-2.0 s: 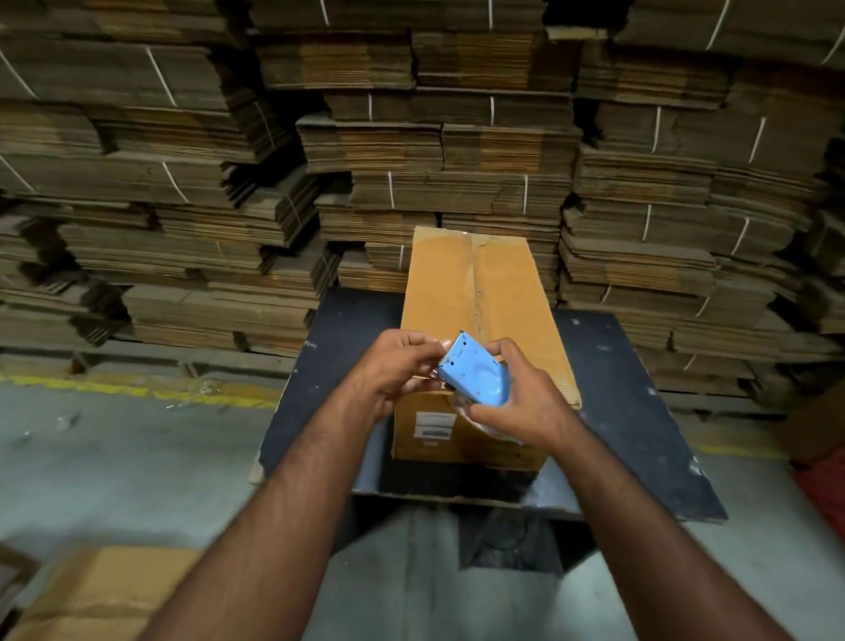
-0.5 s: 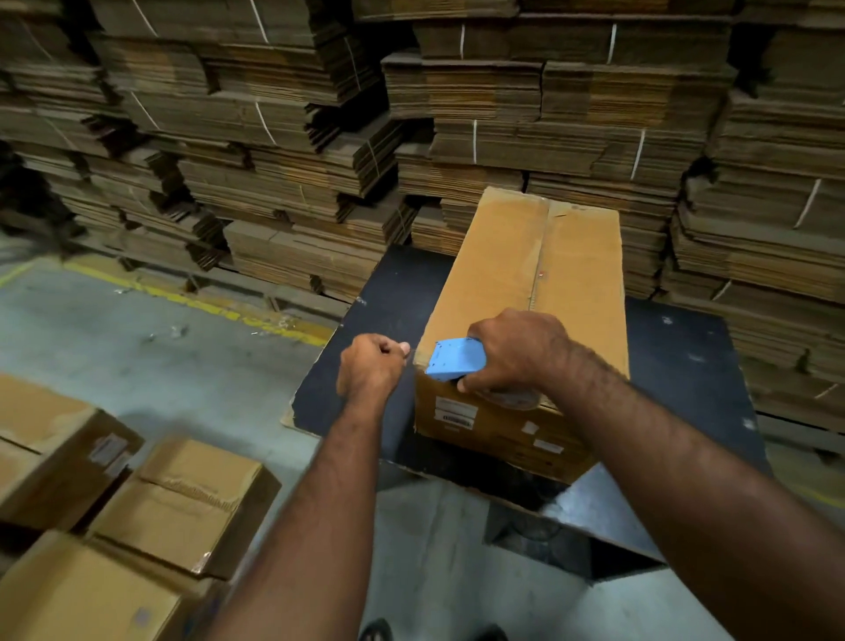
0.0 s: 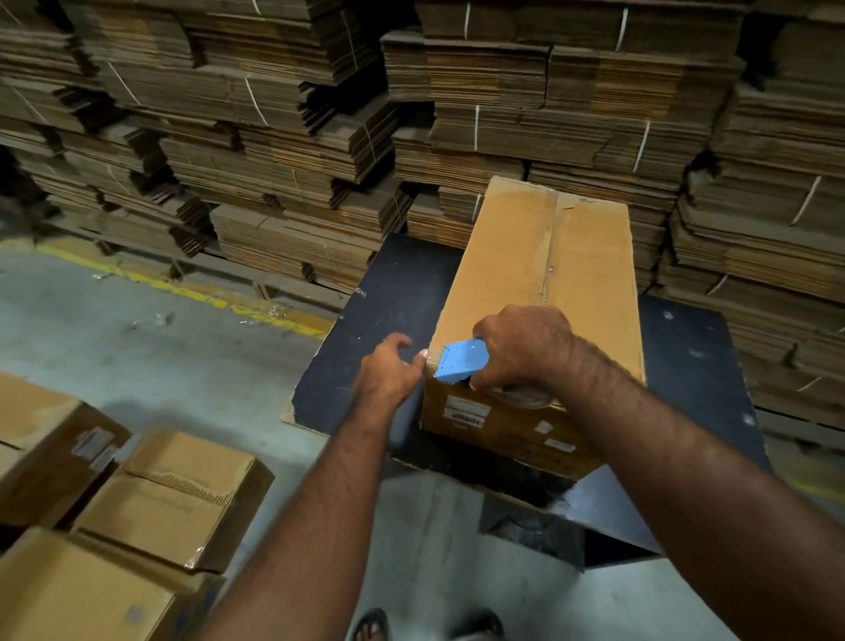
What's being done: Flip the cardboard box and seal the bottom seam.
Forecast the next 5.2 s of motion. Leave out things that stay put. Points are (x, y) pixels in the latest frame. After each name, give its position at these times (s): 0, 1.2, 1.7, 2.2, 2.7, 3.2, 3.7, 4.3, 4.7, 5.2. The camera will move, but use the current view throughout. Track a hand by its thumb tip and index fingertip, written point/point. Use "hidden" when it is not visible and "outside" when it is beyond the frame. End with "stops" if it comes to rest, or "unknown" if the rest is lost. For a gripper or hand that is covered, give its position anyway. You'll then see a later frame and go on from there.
blue tape dispenser: (475, 363) (480, 364) (538, 379) (547, 381) (602, 393) (584, 393) (622, 398) (614, 403) (623, 405) (629, 411)
left hand: (423, 354)/(408, 351) (433, 391)/(429, 347) (465, 406)/(463, 348) (469, 403)/(477, 360) (458, 412)/(470, 355) (500, 414)/(509, 370) (476, 414)/(503, 368) (517, 415)/(540, 363) (516, 426)/(536, 381) (486, 396)/(506, 358)
right hand: (466, 379)/(480, 335) (484, 387)/(471, 342) (529, 397)/(512, 357) (524, 397)/(512, 357) (573, 397)/(561, 369) (556, 394)/(550, 365) (597, 399)/(582, 369) (581, 403)/(572, 372) (584, 405)/(574, 372) (593, 412)/(585, 377)

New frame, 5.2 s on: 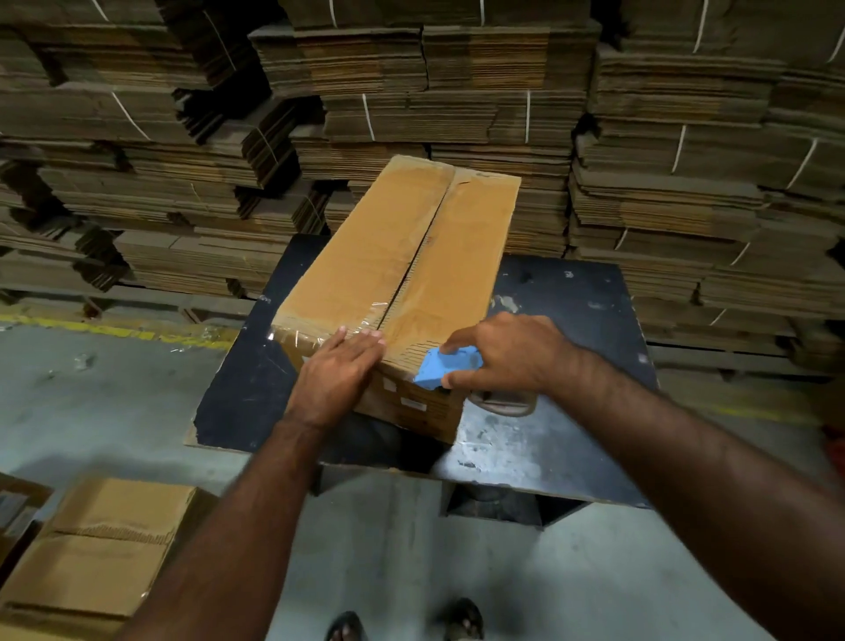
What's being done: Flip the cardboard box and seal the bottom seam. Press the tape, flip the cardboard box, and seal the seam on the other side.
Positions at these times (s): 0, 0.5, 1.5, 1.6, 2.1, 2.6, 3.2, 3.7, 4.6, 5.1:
brown cardboard box: (401, 280) (400, 285) (405, 288) (407, 289) (418, 294) (425, 291) (439, 289) (398, 289) (358, 274) (366, 271)
blue tape dispenser: (458, 369) (465, 370) (526, 394) (529, 398) (517, 402) (522, 414) (577, 421) (571, 431) stops
left hand: (367, 380)/(379, 339) (404, 391)/(412, 355) (428, 423)/(454, 367) (428, 423)/(453, 366) (458, 412)/(483, 356) (455, 416)/(483, 353) (488, 408)/(510, 345) (283, 330)/(285, 326) (283, 338)/(284, 344) (276, 353)/(272, 326)
right hand: (442, 376)/(444, 345) (448, 378)/(447, 341) (518, 407)/(511, 363) (523, 411)/(515, 367) (511, 413)/(506, 373) (512, 419)/(518, 392) (560, 451)/(563, 413) (403, 322)/(400, 305) (296, 343)/(318, 322) (308, 353)/(320, 319)

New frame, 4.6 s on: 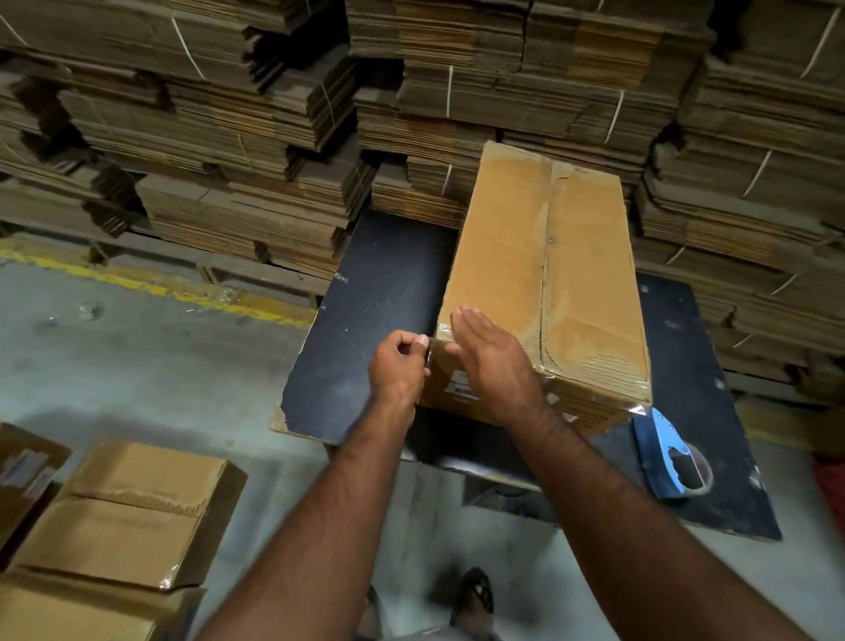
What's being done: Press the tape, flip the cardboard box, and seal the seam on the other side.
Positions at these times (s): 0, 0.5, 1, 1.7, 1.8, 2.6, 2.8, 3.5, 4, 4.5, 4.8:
brown cardboard box: (544, 284) (545, 281) (552, 287) (554, 285) (556, 286) (559, 287) (561, 289) (568, 287) (566, 290) (559, 289) (567, 290)
left hand: (421, 336)/(425, 343) (419, 353)/(415, 322) (440, 310)/(435, 294) (476, 362)/(492, 323) (477, 363)/(492, 324) (498, 363)/(511, 326) (546, 363)/(550, 328) (511, 398)/(554, 351) (469, 386)/(493, 336) (461, 390)/(487, 334) (558, 387)/(580, 349)
right hand: (448, 346)/(458, 322) (449, 356)/(458, 319) (459, 342)/(466, 312) (508, 365)/(518, 335) (506, 373)/(520, 335) (546, 381)/(560, 341) (553, 372)/(565, 346) (571, 386)/(568, 352) (515, 377)/(510, 337) (587, 394)/(586, 358) (596, 382)/(597, 354)

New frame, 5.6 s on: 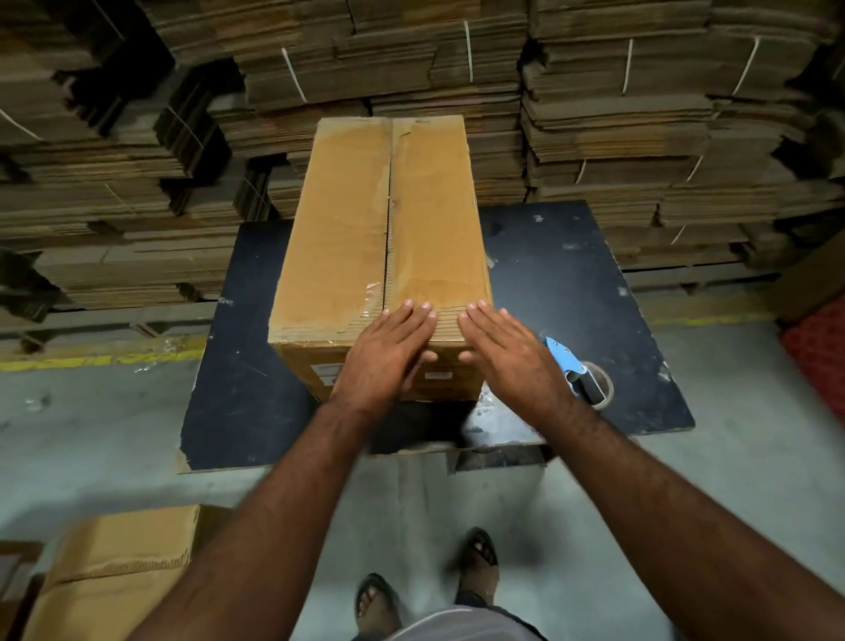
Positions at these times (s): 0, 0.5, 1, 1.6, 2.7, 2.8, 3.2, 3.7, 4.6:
brown cardboard box: (387, 251) (399, 253) (407, 248) (386, 252) (384, 255) (387, 252) (392, 248) (390, 249) (389, 279)
left hand: (428, 350)/(432, 311) (464, 360)/(484, 313) (448, 356)/(486, 309) (475, 328)/(492, 318) (455, 327)/(487, 311) (456, 330)/(485, 314) (470, 339)/(484, 311) (407, 248)/(403, 226) (328, 232)/(295, 228)
right hand: (468, 349)/(467, 314) (500, 377)/(510, 315) (469, 389)/(509, 321) (445, 348)/(510, 335) (478, 333)/(482, 309) (466, 340)/(479, 315) (480, 359)/(494, 294) (472, 242)/(480, 223) (451, 241)/(479, 226)

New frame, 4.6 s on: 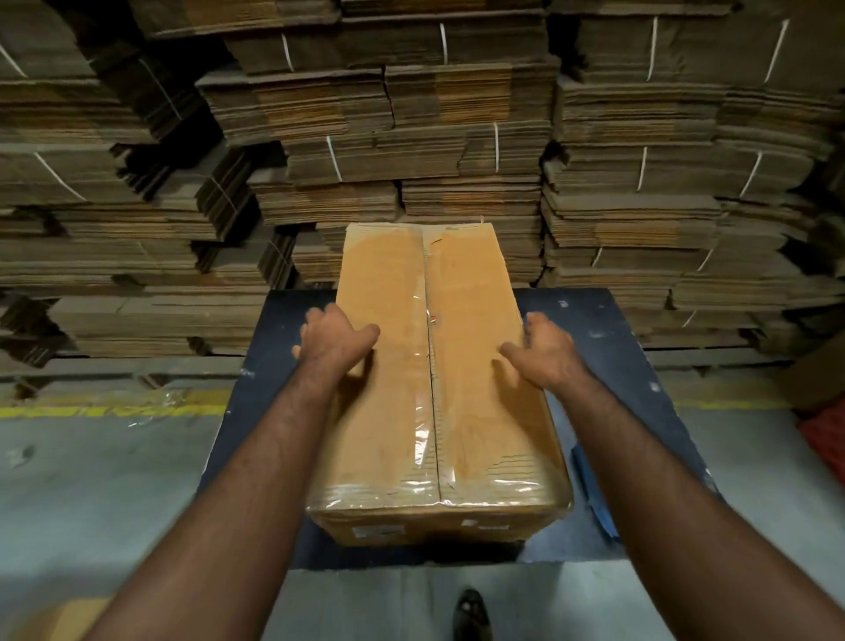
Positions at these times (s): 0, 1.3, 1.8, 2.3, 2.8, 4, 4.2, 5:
brown cardboard box: (433, 377) (404, 325) (388, 318) (453, 362) (462, 391) (465, 347) (464, 343) (462, 336)
blue tape dispenser: (597, 492) (597, 492) (597, 492) (597, 492) (597, 492) (601, 476) (602, 472) (606, 468)
left hand: (375, 326)/(340, 318) (421, 349)/(364, 355) (361, 263)/(315, 265) (392, 345)/(364, 314) (407, 517)/(367, 446) (521, 438)/(501, 388) (515, 436)/(502, 387) (547, 402)/(561, 444)
right hand: (500, 342)/(525, 327) (376, 257)/(400, 238) (434, 255)/(458, 243) (520, 359)/(536, 327) (540, 480)/(569, 434) (615, 493)/(625, 466) (594, 501)/(609, 475) (614, 541)/(642, 456)

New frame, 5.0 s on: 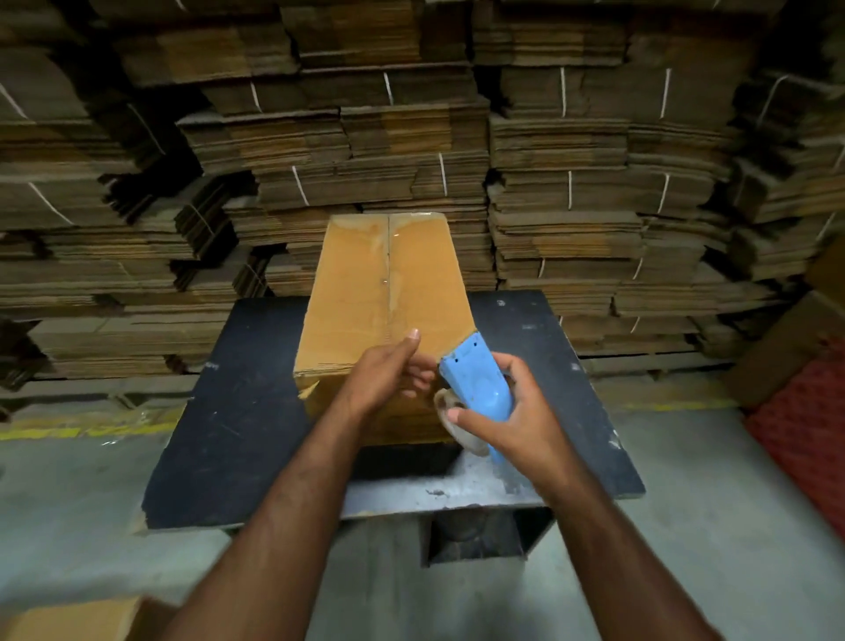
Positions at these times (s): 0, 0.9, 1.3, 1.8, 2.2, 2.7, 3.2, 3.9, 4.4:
blue tape dispenser: (475, 390) (363, 362) (390, 318) (372, 347) (364, 353) (373, 355) (366, 360) stops
left hand: (416, 330)/(433, 366) (294, 327)/(292, 336) (305, 290)/(309, 302) (285, 343)/(284, 352) (268, 351)/(267, 361) (281, 364)/(285, 372) (267, 361)/(267, 355) (312, 395)/(310, 356) (309, 381)/(307, 359)
right hand: (450, 416)/(479, 361) (320, 400)/(344, 338) (376, 343)/(381, 283) (357, 366)/(363, 323) (348, 368)/(346, 328) (357, 365)/(350, 329) (325, 371)/(344, 336) (329, 374)/(330, 332) (333, 363)/(332, 332)

